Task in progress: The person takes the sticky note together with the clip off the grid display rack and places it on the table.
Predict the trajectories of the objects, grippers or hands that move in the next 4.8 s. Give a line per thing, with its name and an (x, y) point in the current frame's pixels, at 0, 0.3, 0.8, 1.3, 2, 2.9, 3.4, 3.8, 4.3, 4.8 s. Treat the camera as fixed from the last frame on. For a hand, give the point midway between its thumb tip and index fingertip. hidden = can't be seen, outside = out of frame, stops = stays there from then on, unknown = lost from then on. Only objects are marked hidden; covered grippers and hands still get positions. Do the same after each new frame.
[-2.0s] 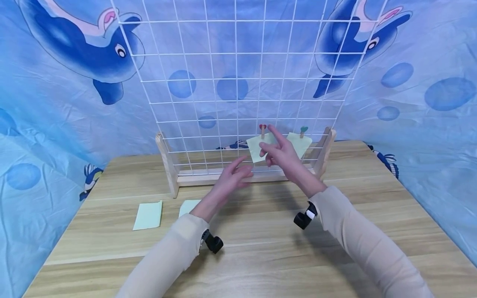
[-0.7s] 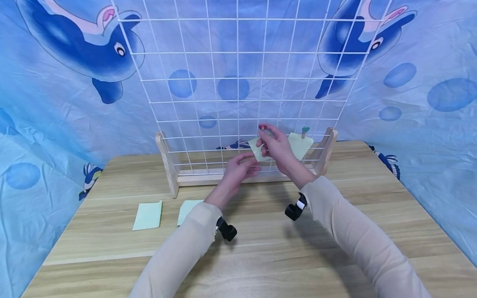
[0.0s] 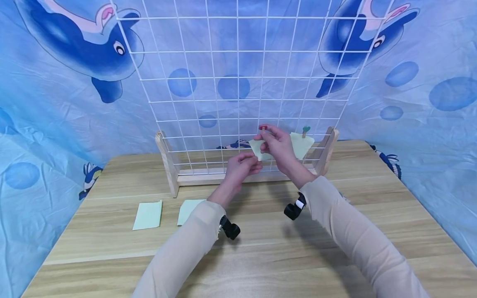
pale green sticky note: (260, 150) (260, 150) (260, 150) (257, 153) (249, 165) (245, 183) (242, 193) (239, 198) (235, 202) (234, 206)
wooden clip with red decoration: (263, 130) (264, 130) (265, 128) (269, 131) (278, 144) (286, 165) (295, 181) (304, 190) (323, 201) (329, 206)
left hand: (254, 157) (254, 158) (253, 159) (246, 165) (235, 177) (230, 193) (225, 203) (221, 206) (218, 212) (217, 214)
right hand: (256, 129) (257, 129) (257, 127) (262, 130) (270, 145) (279, 166) (289, 183) (299, 192) (317, 202) (324, 208)

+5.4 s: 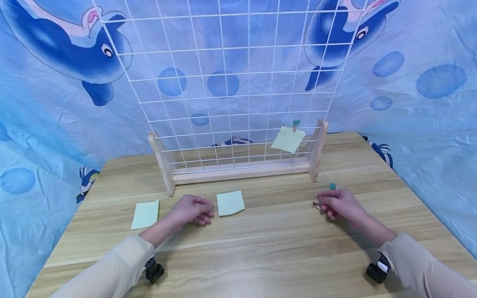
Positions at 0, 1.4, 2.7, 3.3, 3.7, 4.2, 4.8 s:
left hand: (207, 209) (248, 175) (277, 143) (276, 146) (276, 146) (276, 149) (273, 153)
right hand: (317, 198) (298, 144) (290, 120) stops

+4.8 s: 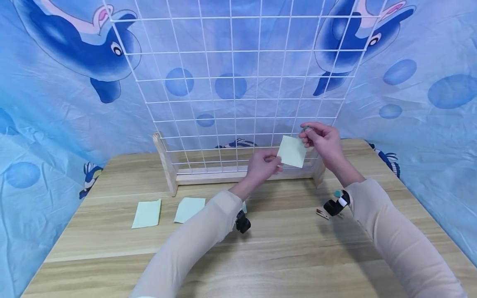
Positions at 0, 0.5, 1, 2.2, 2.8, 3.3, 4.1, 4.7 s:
pale green sticky note: (292, 151) (284, 162) (275, 176) (271, 198) (270, 203) stops
wooden clip with green decoration: (307, 130) (310, 136) (308, 148) (302, 202) (302, 215) stops
left hand: (278, 158) (269, 168) (260, 182) (256, 201) (254, 207) (254, 209) (251, 208) (248, 206)
right hand: (300, 128) (303, 135) (302, 148) (297, 202) (298, 214) (301, 211) (301, 208) (300, 205)

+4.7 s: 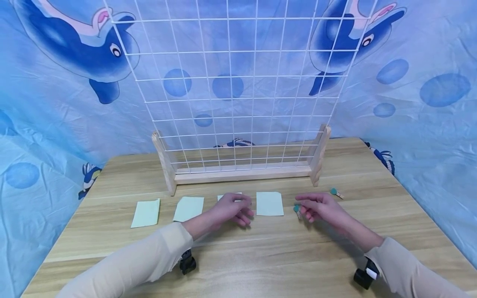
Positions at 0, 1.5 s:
left hand: (246, 204) (225, 202)

